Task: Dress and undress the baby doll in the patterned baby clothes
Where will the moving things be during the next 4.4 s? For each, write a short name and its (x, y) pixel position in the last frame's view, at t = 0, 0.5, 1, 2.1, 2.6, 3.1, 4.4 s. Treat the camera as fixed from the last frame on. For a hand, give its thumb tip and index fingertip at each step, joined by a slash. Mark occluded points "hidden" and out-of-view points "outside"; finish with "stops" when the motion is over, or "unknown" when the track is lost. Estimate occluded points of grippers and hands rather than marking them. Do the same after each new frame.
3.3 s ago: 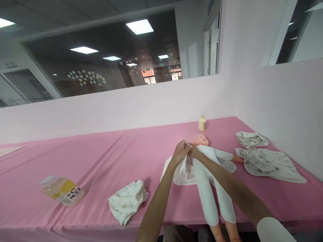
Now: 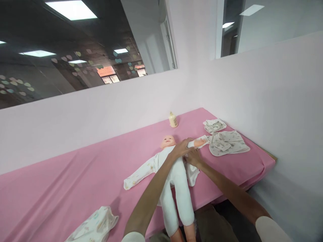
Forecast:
patterned baby shirt: (191, 168) (192, 162) (197, 157) (193, 156) (185, 155) (186, 155) (171, 168)
left hand: (193, 148)/(193, 141) (195, 142)/(195, 138) (198, 146)/(196, 144) (169, 154)/(167, 150) (158, 169)/(159, 169) (161, 171)/(161, 174) (167, 148)/(166, 149)
right hand: (185, 155)/(185, 150) (190, 146)/(190, 149) (200, 137)/(200, 137) (202, 158)/(206, 161) (182, 165)/(180, 165) (185, 167)/(184, 166) (176, 138)/(176, 141)

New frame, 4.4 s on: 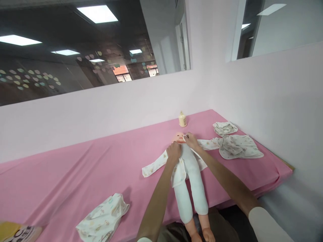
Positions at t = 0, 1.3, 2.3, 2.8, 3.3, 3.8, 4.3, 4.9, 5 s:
patterned baby shirt: (180, 165) (181, 163) (180, 163) (181, 162) (183, 154) stops
left hand: (178, 145)/(176, 146) (180, 144)/(180, 145) (180, 144)/(180, 148) (179, 144)/(178, 148) (178, 154)/(180, 156) (179, 153)/(181, 152) (181, 155)/(184, 155) (181, 151)/(184, 155) (181, 151)/(183, 156)
right hand: (187, 136)/(186, 139) (184, 141)/(181, 142) (182, 145)/(178, 146) (183, 148)/(179, 145) (189, 153)/(187, 154) (188, 152)/(185, 151) (185, 154)/(182, 154) (186, 158)/(181, 152) (186, 158)/(181, 151)

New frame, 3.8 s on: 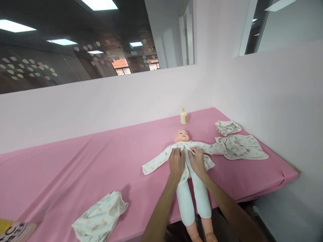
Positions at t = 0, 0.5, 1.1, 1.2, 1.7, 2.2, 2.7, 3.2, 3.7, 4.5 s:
left hand: (180, 152)/(182, 151) (183, 154)/(185, 154) (183, 150)/(185, 155) (183, 150)/(185, 155) (182, 152)/(183, 157) (183, 152)/(184, 157) (189, 167)/(186, 163) (183, 166)/(187, 161) (187, 166)/(189, 165) (187, 164)/(189, 166)
right hand: (190, 151)/(187, 150) (187, 154)/(184, 153) (188, 157)/(182, 151) (188, 157)/(183, 150) (188, 155)/(184, 153) (187, 155)/(185, 154) (195, 165)/(194, 166) (196, 162)/(195, 163) (195, 160)/(191, 161) (192, 165)/(186, 164)

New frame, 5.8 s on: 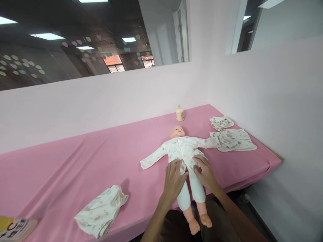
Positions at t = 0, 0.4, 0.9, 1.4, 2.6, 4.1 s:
patterned baby pants: (101, 210) (101, 210) (101, 210) (101, 210) (158, 179) (192, 192)
left hand: (184, 170)/(183, 161) (172, 176)/(175, 171) (165, 156)/(168, 156) (161, 170)/(164, 170) (149, 186)/(135, 175) (169, 190)/(168, 182)
right hand: (196, 166)/(192, 158) (203, 163)/(199, 162) (199, 145)/(199, 150) (201, 157)/(201, 160) (172, 200)/(169, 171) (201, 144)/(196, 142)

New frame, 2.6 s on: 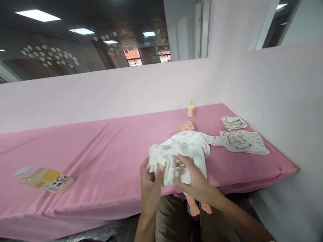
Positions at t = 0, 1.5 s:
patterned baby pants: (167, 163) (198, 176)
left hand: (160, 166)/(149, 156) (178, 171)/(177, 166)
right hand: (178, 181)/(178, 157) (211, 137)/(206, 134)

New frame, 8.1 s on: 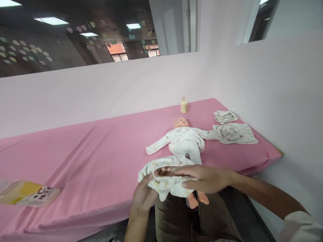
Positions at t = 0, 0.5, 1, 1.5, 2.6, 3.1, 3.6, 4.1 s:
patterned baby pants: (169, 178) (158, 187) (167, 201) (178, 208) (177, 195) (178, 191) (175, 181) (178, 173)
left hand: (156, 171)/(157, 176) (142, 179)/(142, 176) (158, 189)/(163, 177) (167, 189)/(174, 179) (179, 197)/(180, 179) (189, 204)/(182, 195) (181, 193)/(173, 187) (173, 200)/(167, 190)
right hand: (187, 189)/(173, 181) (188, 188)/(174, 179) (180, 173)/(169, 165) (183, 191)/(171, 180) (183, 189)/(180, 192) (186, 193)/(182, 191) (183, 177)/(182, 175) (183, 169)/(180, 160)

